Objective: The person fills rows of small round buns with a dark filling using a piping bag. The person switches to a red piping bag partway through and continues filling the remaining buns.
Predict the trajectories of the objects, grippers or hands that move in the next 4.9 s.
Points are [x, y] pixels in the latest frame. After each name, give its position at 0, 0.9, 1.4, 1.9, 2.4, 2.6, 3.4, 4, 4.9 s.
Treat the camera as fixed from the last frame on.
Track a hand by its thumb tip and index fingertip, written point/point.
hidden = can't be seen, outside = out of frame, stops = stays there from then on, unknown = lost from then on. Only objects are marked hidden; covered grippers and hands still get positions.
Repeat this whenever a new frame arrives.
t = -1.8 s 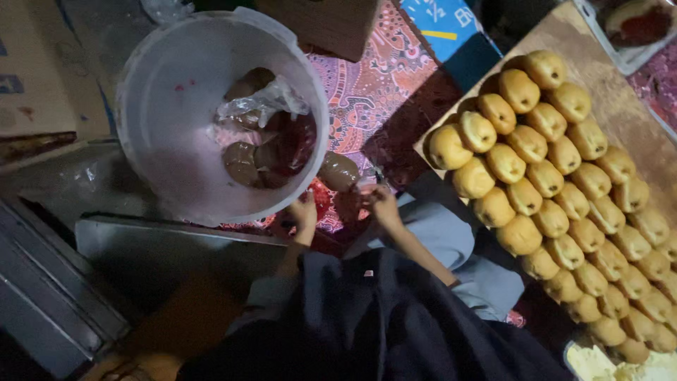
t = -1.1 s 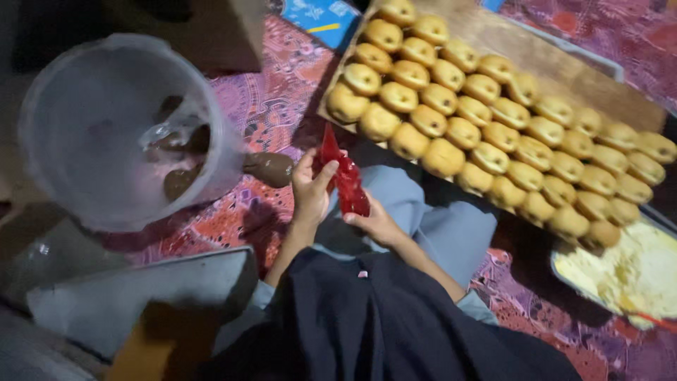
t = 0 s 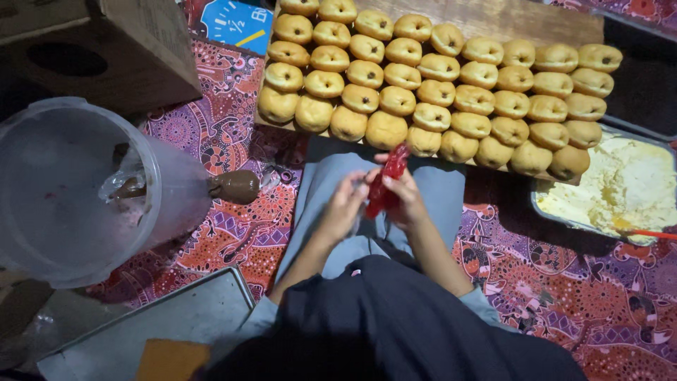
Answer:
red piping bag: [388, 180] [464, 175] [582, 154] [606, 198] [559, 193] [544, 191] [568, 193] [414, 169] [333, 179]
left hand: [364, 184]/[361, 166] [442, 183]/[449, 178] [581, 140]/[556, 155] [586, 184]/[566, 191] [521, 199]/[506, 212] [508, 207]/[498, 222] [525, 219]/[506, 233] [388, 233]/[387, 244] [341, 254]/[341, 259]
right hand: [387, 180]/[380, 158] [477, 182]/[466, 143] [565, 180]/[552, 137] [601, 188]/[594, 153] [548, 191]/[539, 189] [552, 193]/[534, 196] [579, 201]/[563, 204] [406, 179]/[397, 176] [316, 199]/[335, 165]

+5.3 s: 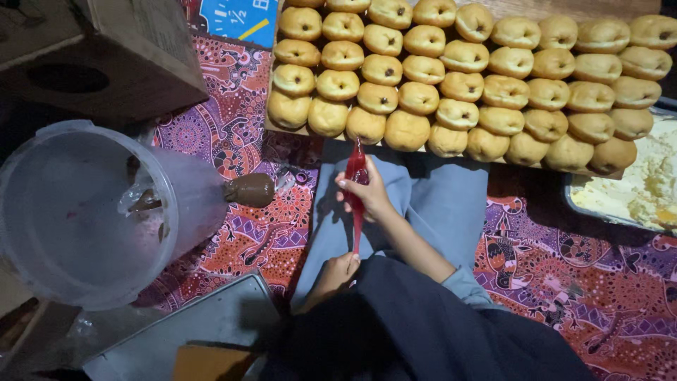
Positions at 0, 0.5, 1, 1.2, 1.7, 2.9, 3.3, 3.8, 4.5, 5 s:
red piping bag: [357, 178] [350, 172] [352, 168] [353, 165] [353, 163] [361, 162] [378, 125] [380, 111] [372, 100] [377, 106]
left hand: [357, 256]/[356, 262] [358, 254]/[356, 268] [358, 253]/[360, 265] [357, 250]/[357, 260] [357, 251]/[357, 262] [361, 252]/[361, 262] [382, 231]/[385, 233] [361, 210]/[361, 208] [354, 202]/[354, 201] [350, 200]/[350, 200]
right hand: [340, 181]/[351, 161] [335, 177]/[341, 154] [338, 170]/[346, 156] [339, 160]/[344, 160] [340, 159]/[345, 164] [350, 165]/[356, 166] [367, 131]/[377, 126] [376, 120]/[393, 110] [383, 109]/[388, 106] [387, 116]/[395, 112]

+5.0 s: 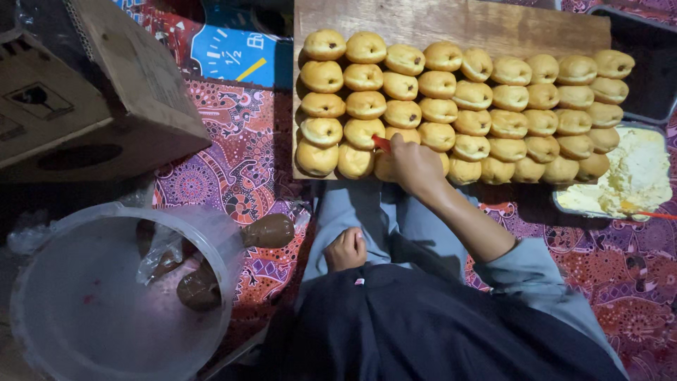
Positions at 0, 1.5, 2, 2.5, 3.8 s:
red piping bag: [383, 144] [382, 113] [393, 109] [380, 85] [381, 62]
right hand: [395, 154]/[402, 150] [388, 123]/[398, 116] [395, 123]/[414, 110] [391, 86]/[398, 83] [389, 71]/[399, 65]

